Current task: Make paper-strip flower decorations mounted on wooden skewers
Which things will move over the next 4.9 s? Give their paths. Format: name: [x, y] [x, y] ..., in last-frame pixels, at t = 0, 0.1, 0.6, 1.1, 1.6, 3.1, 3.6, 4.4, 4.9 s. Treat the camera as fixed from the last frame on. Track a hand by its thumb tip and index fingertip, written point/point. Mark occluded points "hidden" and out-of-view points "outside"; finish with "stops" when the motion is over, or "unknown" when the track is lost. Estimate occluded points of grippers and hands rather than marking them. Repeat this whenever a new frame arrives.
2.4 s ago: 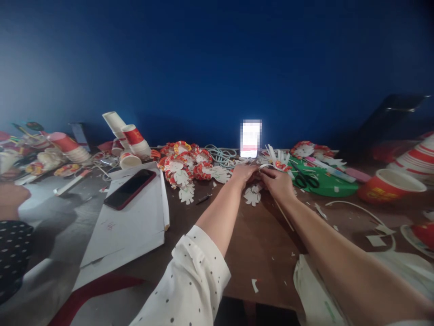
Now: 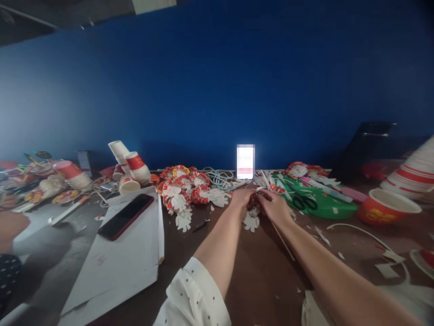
red and white paper cup cut into strips: [270, 186] [268, 184] [266, 183] [268, 183] [272, 181] [278, 182] [278, 182] [273, 186] [272, 184]
left hand: [256, 190]/[254, 193] [255, 189]/[254, 192] [257, 187]/[253, 189] [257, 186]/[254, 188] [258, 188]/[256, 190] [265, 189]/[261, 193] [264, 188]/[259, 192] [261, 187]/[256, 193] [258, 189]/[255, 191]

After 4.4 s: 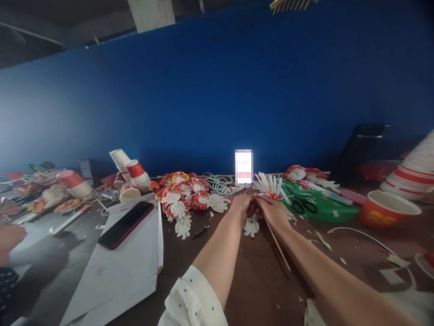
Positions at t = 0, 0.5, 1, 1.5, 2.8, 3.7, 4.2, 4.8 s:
red and white paper cup cut into strips: [272, 190] [270, 189] [266, 184] [252, 191] [255, 189] [257, 188] [260, 187] [261, 188]

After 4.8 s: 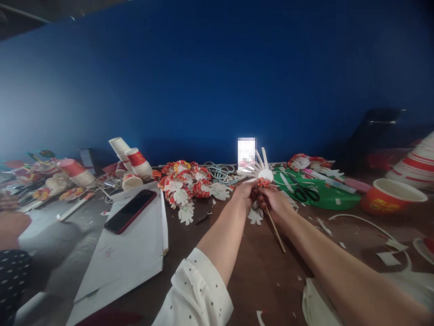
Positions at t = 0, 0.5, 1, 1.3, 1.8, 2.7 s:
red and white paper cup cut into strips: [264, 176] [263, 176] [263, 173] [266, 173] [262, 177] [277, 176]

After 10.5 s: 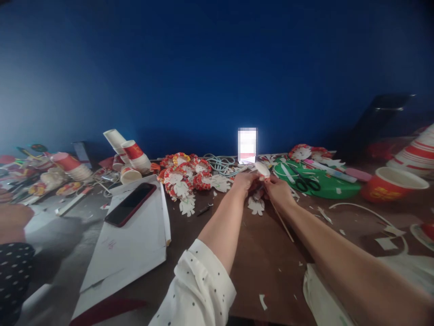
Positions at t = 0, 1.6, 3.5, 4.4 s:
red and white paper cup cut into strips: [262, 171] [268, 165] [259, 165] [257, 167]

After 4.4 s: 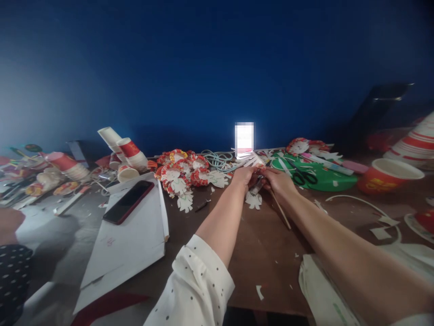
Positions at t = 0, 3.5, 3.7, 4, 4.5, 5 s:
red and white paper cup cut into strips: [254, 162] [266, 157] [266, 161] [272, 158] [277, 158] [276, 152]
left hand: [260, 167]/[257, 167] [251, 165]/[249, 165] [253, 164]/[253, 165] [256, 165]/[254, 166] stops

